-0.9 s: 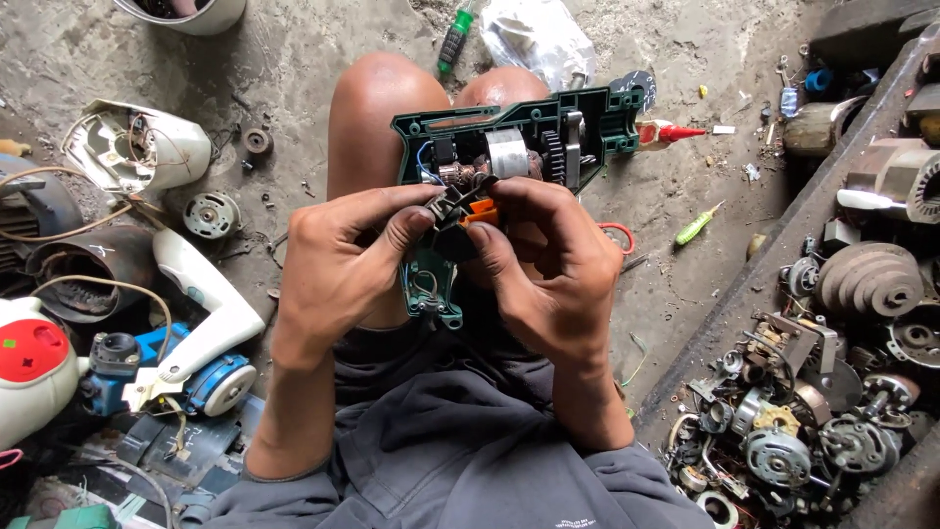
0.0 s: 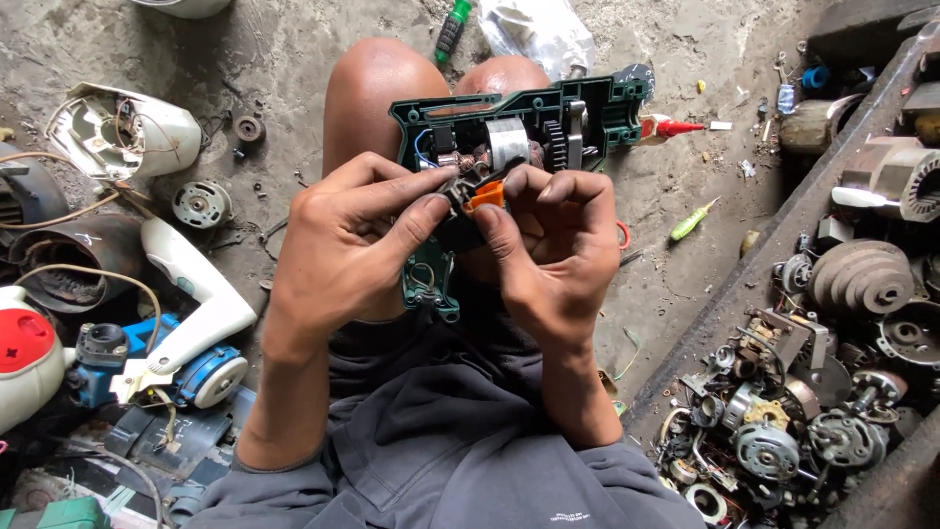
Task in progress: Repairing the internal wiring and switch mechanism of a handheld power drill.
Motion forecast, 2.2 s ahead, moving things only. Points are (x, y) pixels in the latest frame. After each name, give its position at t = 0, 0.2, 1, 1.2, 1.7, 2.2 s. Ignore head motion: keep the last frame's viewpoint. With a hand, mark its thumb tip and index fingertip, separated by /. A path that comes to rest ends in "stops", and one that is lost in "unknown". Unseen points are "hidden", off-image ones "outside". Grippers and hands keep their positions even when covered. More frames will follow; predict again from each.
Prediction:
opened green power drill: (508, 141) (505, 143) (489, 145) stops
left hand: (438, 208)/(449, 168) (406, 260)/(454, 169) (447, 259)/(456, 173) (447, 249)/(455, 170) (425, 229)/(449, 171) (422, 236)/(446, 186)
right hand: (487, 225)/(545, 200) (502, 217)/(559, 195) (508, 219)/(543, 202) (485, 248)/(532, 183) (506, 237)/(555, 180) (496, 240)/(545, 191)

